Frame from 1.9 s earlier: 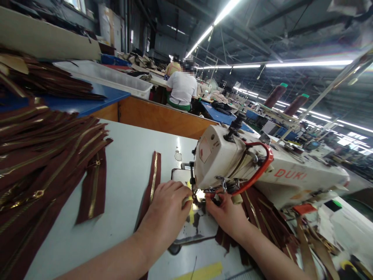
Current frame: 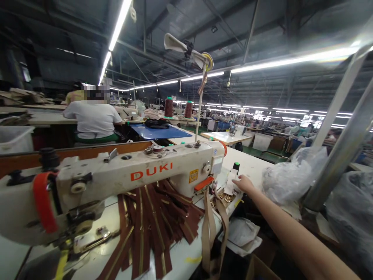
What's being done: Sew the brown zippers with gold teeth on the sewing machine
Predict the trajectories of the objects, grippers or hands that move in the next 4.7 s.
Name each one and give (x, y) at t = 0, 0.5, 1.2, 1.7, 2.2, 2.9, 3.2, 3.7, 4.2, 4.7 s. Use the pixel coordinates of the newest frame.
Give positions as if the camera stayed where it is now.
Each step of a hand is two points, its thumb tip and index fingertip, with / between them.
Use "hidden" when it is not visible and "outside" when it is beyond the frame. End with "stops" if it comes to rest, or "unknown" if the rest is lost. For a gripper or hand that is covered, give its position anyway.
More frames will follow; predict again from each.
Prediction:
white fabric strip: hidden (233, 181) hidden hidden outside outside outside outside outside outside

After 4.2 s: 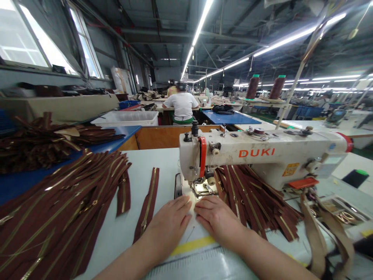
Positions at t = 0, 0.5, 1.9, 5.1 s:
white fabric strip: (192, 204) (192, 202) (192, 197) (340, 192)
right hand: (196, 217)/(193, 218) (196, 216)/(194, 218) (198, 213)/(193, 210) unknown

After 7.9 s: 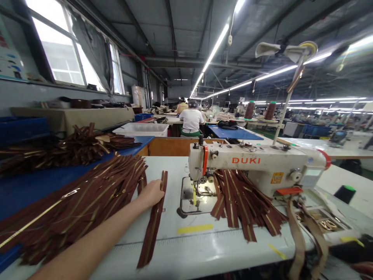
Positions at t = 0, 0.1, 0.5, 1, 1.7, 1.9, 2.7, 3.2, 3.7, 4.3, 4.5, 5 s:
brown zipper with gold teeth: (154, 219) (149, 220) (158, 244) (154, 235) (162, 226) (151, 230) (143, 234) (145, 234) (143, 234) (142, 235) (142, 235) (173, 252)
left hand: (163, 194)/(165, 190) (161, 198)/(165, 193) (143, 251)/(162, 243) (147, 227)/(160, 227) (166, 218)/(174, 210) (182, 219)/(194, 214) (188, 210)/(193, 214) (188, 208)/(192, 213) (188, 208)/(191, 214) (186, 212)/(194, 212) (184, 214)/(195, 210) (191, 212)/(194, 220)

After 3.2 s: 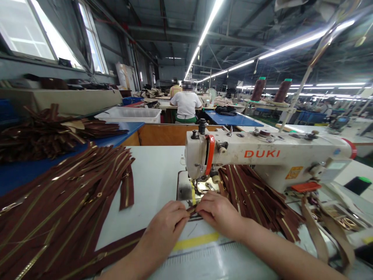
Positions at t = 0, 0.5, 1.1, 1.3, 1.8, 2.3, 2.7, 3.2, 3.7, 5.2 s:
brown zipper with gold teeth: (133, 242) (131, 241) (132, 242) (132, 242) (171, 260) (185, 248) (186, 245) (195, 244) (195, 240) (198, 234)
left hand: (186, 215)/(192, 221) (186, 215)/(190, 222) (183, 220)/(194, 218) (181, 221)/(194, 214) (189, 219)/(194, 228) (184, 222)/(199, 215) (178, 225)/(197, 214) (186, 213)/(199, 205) (185, 215)/(200, 204) (189, 205)/(199, 199)
right hand: (198, 211)/(196, 216) (199, 209)/(198, 214) (201, 208)/(199, 212) (201, 208)/(199, 212) (199, 203)/(199, 206) (197, 201)/(197, 204) (197, 199)/(196, 202) (203, 214)/(198, 217) (202, 219)/(200, 220) (202, 209)/(200, 208)

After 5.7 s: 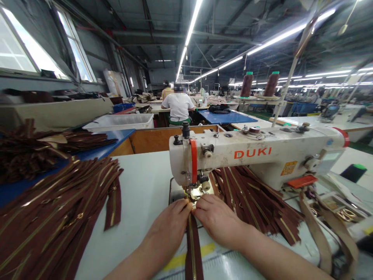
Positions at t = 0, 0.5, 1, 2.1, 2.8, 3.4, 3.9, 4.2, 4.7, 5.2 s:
brown zipper with gold teeth: (193, 250) (193, 256) (198, 258) (199, 261) (200, 263) (200, 266) (200, 270) (200, 268) (199, 263) (197, 255)
left hand: (184, 215)/(195, 210) (184, 217)/(193, 208) outside outside/(220, 276) (190, 251)/(201, 245) (192, 253)/(204, 248) (192, 253)/(205, 248) (192, 254)/(205, 247) (190, 256)/(204, 245) (185, 255)/(201, 242)
right hand: (196, 219)/(195, 219) (197, 218)/(195, 218) (209, 264)/(203, 266) (206, 265)/(202, 261) (209, 266)/(202, 255) (210, 266)/(203, 254) (209, 265)/(203, 260) (211, 266)/(204, 259) (213, 262)/(202, 257) (209, 260)/(203, 256)

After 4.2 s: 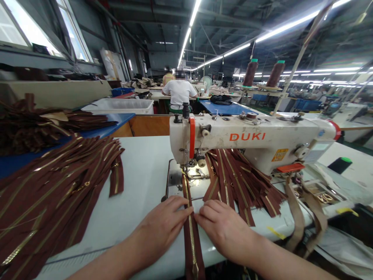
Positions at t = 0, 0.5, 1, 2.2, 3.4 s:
brown zipper with gold teeth: (191, 228) (191, 224) (189, 219) (182, 213) (162, 219)
left hand: (185, 216)/(197, 213) (183, 219)/(196, 213) (179, 218)/(194, 210) (183, 193)/(189, 184) (127, 247)/(149, 230)
right hand: (201, 227)/(195, 223) (202, 224)/(193, 221) (199, 222)/(194, 220) (193, 188)/(188, 185) (197, 189)/(191, 192)

